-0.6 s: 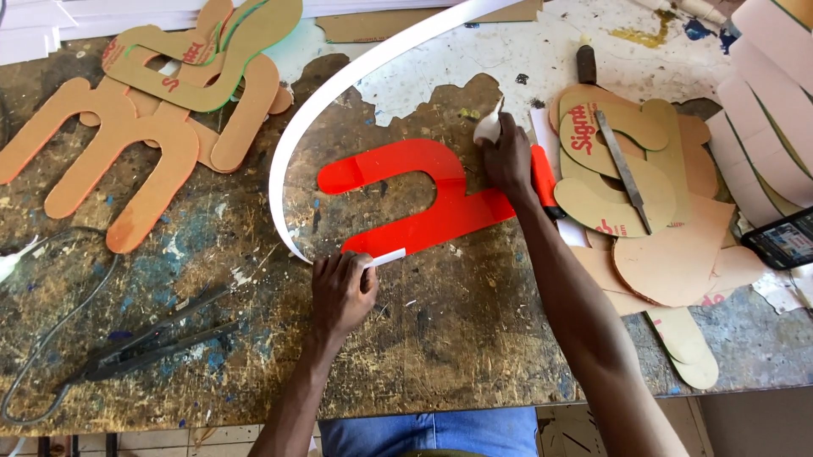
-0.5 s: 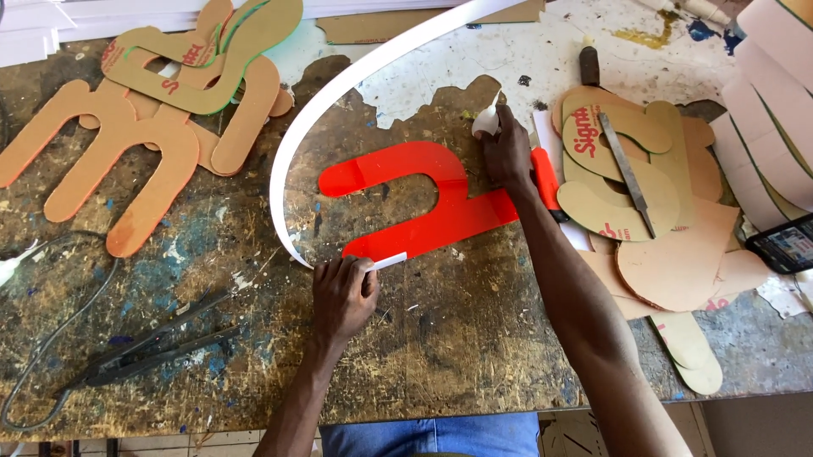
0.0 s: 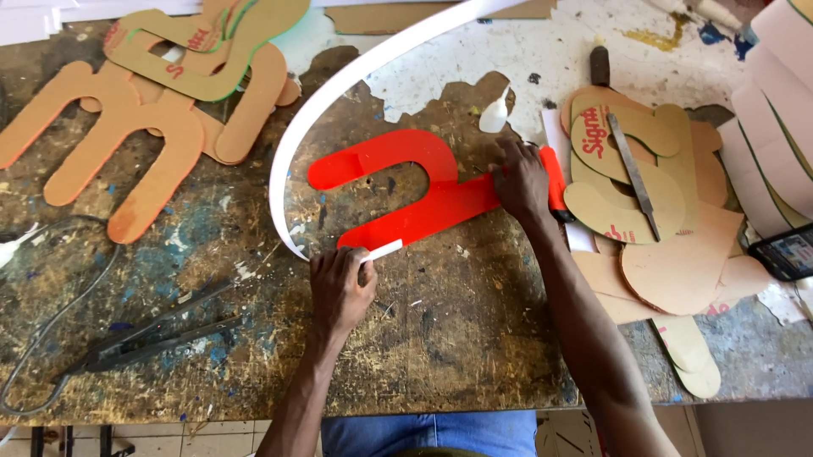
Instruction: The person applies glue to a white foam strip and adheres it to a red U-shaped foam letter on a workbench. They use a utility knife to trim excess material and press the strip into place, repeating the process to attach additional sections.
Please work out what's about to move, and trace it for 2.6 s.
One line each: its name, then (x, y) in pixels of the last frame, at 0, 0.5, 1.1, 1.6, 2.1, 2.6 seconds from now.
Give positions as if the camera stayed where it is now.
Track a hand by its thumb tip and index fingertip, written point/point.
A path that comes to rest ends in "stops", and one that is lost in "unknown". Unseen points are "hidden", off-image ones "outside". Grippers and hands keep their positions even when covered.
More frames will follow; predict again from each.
long white foam strip: (320, 96) (324, 95) (327, 93) (332, 92) (339, 92) (344, 97)
left hand: (365, 262)/(365, 258) (368, 261)/(370, 257) (366, 261)/(367, 255) (369, 260)/(369, 253) (390, 265)/(394, 259) (410, 270)/(418, 257)
right hand: (491, 168)/(498, 142) (502, 148)/(511, 138) (516, 182)/(512, 167) (528, 164)/(521, 144) (468, 215)/(475, 187) (440, 249)/(424, 235)

